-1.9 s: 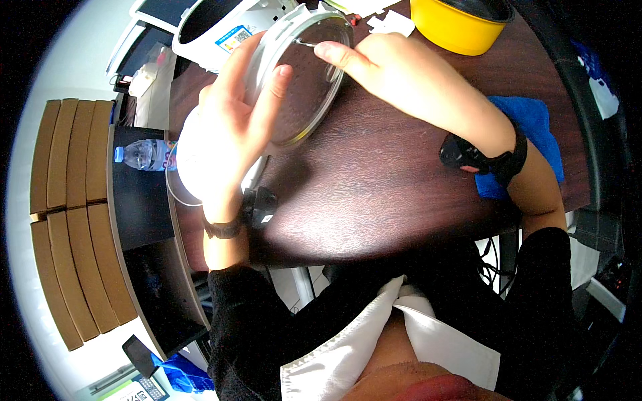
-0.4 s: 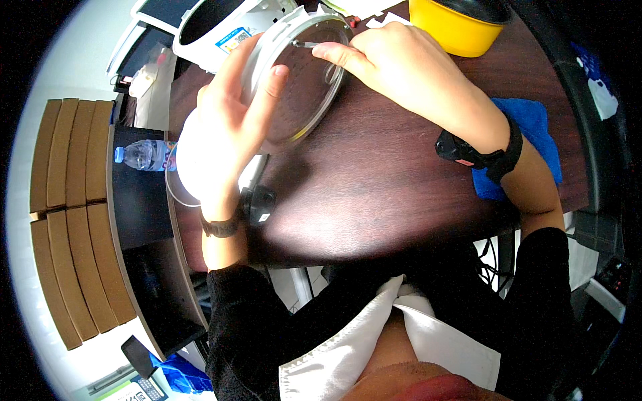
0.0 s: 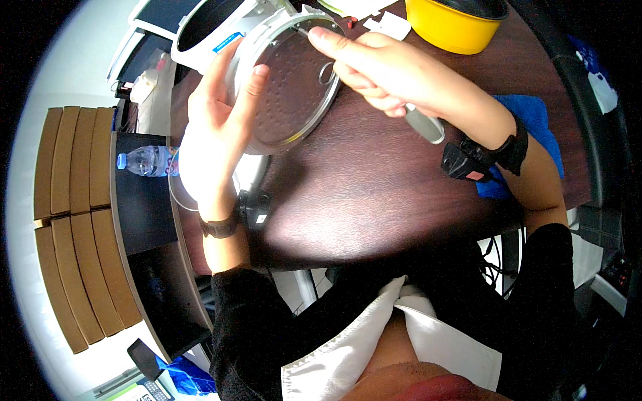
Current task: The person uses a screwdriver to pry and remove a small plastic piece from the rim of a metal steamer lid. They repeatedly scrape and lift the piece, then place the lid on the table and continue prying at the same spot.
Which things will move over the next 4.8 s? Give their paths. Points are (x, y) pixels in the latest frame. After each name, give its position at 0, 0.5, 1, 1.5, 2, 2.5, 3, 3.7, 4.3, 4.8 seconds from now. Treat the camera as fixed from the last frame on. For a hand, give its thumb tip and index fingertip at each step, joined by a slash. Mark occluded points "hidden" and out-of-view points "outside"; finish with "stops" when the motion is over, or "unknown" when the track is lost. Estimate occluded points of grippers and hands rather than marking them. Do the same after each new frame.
gray-handled screwdriver: (373, 84) (363, 104) (359, 107) (360, 104) (421, 107) (367, 106) (363, 108) (365, 106) (370, 90) (362, 104)
left hand: (264, 70)/(240, 42) (276, 73)/(254, 46) (275, 73)/(252, 47) (279, 77)/(254, 52) (276, 74)/(248, 45) (276, 73)/(250, 47) (277, 73)/(250, 48) (278, 81)/(254, 51) (267, 69)/(242, 40) (276, 73)/(252, 48)
right hand: (312, 39)/(375, 85) (306, 58)/(365, 98) (309, 54)/(367, 99) (308, 56)/(361, 104) (312, 42)/(371, 86) (313, 53)/(366, 97) (314, 54)/(367, 99) (312, 59)/(365, 108) (310, 43)/(379, 78) (309, 58)/(366, 100)

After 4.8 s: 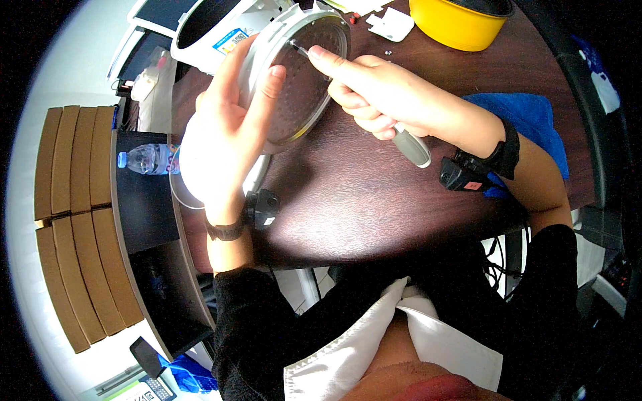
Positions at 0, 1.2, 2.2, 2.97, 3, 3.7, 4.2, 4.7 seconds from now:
gray-handled screwdriver: (367, 101) (390, 78) (369, 100) (323, 18) (322, 8) (370, 105) (310, 53) (370, 60)
left hand: (278, 69)/(253, 44) (277, 67)/(252, 41) (279, 69)/(254, 43) (278, 68)/(253, 44) (277, 67)/(251, 44) (275, 74)/(250, 44) (283, 80)/(254, 46) (291, 82)/(264, 50)
right hand: (313, 54)/(371, 97) (320, 26)/(394, 76) (316, 50)/(375, 94) (332, 17)/(363, 27) (329, 6)/(357, 23) (314, 52)/(379, 100) (326, 62)/(371, 65) (317, 52)/(317, 66)

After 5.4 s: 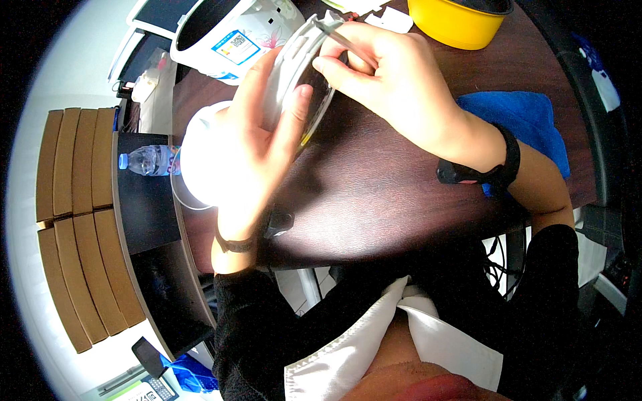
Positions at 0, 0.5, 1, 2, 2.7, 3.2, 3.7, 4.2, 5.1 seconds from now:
round metal steamer lid with white rim: (299, 76) (278, 85) (281, 84) (302, 60) (302, 82) (272, 95) (277, 109) (281, 108) (289, 103)
gray-handled screwdriver: (359, 53) (384, 21) (394, 33) (411, 32) (413, 27) (377, 80) (360, 124) (352, 130) (351, 132)
left hand: (304, 90)/(271, 58) (251, 67)/(231, 46) (249, 66)/(232, 47) (204, 64)/(217, 49) (264, 66)/(243, 50) (254, 70)/(230, 53) (254, 71)/(231, 53) (264, 70)/(238, 52) (274, 69)/(249, 46)
right hand: (322, 64)/(330, 60) (377, 38)/(391, 36) (385, 45)/(399, 43) outside/(365, 10) outside/(388, 22) (354, 58)/(383, 91) (341, 80)/(347, 118) (333, 76)/(342, 123) (330, 74)/(340, 128)

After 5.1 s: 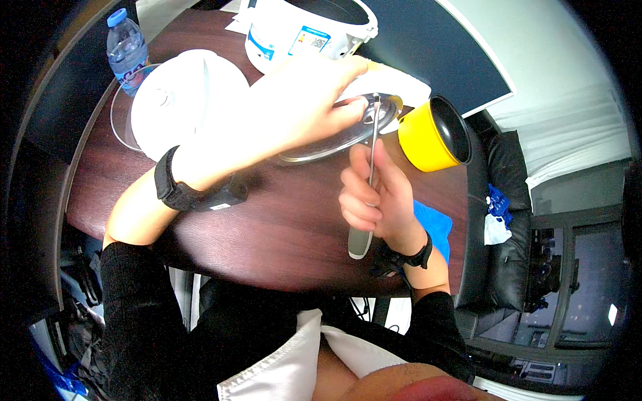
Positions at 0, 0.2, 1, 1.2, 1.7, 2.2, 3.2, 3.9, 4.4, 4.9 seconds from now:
round metal steamer lid with white rim: (341, 128) (342, 129) (338, 121) (336, 120) (338, 122) (339, 125) (344, 124) (355, 114) (330, 124) (356, 116)
gray-handled screwdriver: (369, 180) (371, 181) (387, 158) (380, 167) (376, 173) (371, 177) (372, 173) (366, 164) (371, 177) (369, 154)
left hand: (363, 103)/(361, 71) (361, 104)/(362, 70) (354, 100)/(354, 69) (356, 100)/(351, 65) (362, 97)/(353, 58) (359, 98)/(356, 67) (360, 101)/(356, 74) (366, 97)/(356, 64) (355, 86)/(342, 57) (364, 100)/(345, 69)
right hand: (384, 138)/(368, 174) (383, 136)/(369, 174) (382, 130)/(375, 163) (386, 128)/(378, 173) (387, 126)/(367, 169) (379, 125)/(365, 174) (372, 127)/(356, 173) (372, 126)/(358, 160) (367, 127)/(361, 165) (371, 126)/(358, 152)

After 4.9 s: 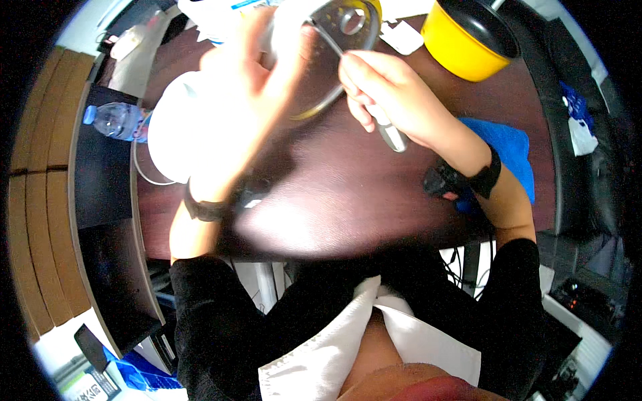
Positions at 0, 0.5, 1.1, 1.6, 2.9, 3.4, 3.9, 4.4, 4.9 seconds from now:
round metal steamer lid with white rim: (321, 55) (317, 51) (318, 54) (324, 55) (328, 54) (311, 68) (316, 65) stops
gray-handled screwdriver: (363, 88) (368, 102) (368, 108) (369, 110) (361, 44) (382, 104) (375, 110) (344, 52) (392, 94)
left hand: (310, 36)/(277, 19) (318, 35)/(286, 14) (308, 38)/(283, 25) (315, 40)/(294, 27) (321, 45)/(294, 14) (291, 47)/(273, 22) (300, 49)/(280, 25) (304, 54)/(282, 26) (307, 46)/(276, 28)
right hand: (342, 57)/(351, 92) (349, 58)/(352, 101) (347, 61)/(350, 104) (348, 58)/(355, 106) (360, 50)/(386, 64) (349, 54)/(374, 108) (346, 55)/(369, 109) (344, 62)/(359, 93) (354, 49)/(380, 101)

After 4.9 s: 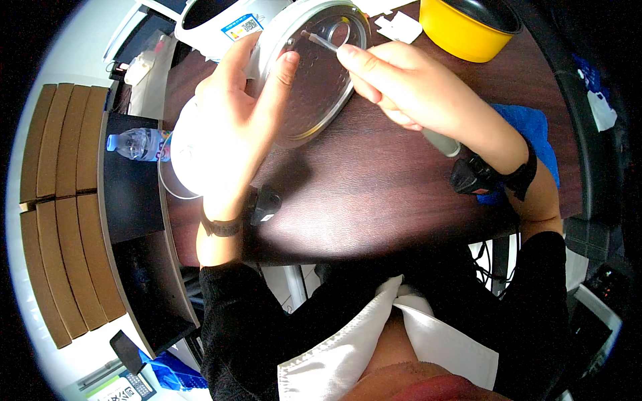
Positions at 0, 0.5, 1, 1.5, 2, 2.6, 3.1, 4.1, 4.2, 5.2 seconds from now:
gray-handled screwdriver: (386, 92) (377, 105) (376, 107) (376, 112) (377, 123) (384, 82) (378, 107) (393, 87) (390, 92) (349, 51)
left hand: (293, 58)/(263, 45) (293, 61)/(263, 41) (291, 61)/(264, 40) (298, 63)/(267, 43) (302, 64)/(270, 41) (297, 60)/(263, 38) (299, 58)/(265, 36) (297, 58)/(267, 45) (297, 58)/(267, 45) (307, 65)/(272, 40)
right hand: (337, 53)/(377, 101) (332, 61)/(365, 110) (335, 56)/(368, 112) (337, 61)/(369, 116) (335, 63)/(369, 119) (338, 51)/(377, 84) (331, 61)/(370, 113) (344, 44)/(382, 95) (341, 47)/(382, 99) (352, 57)/(376, 58)

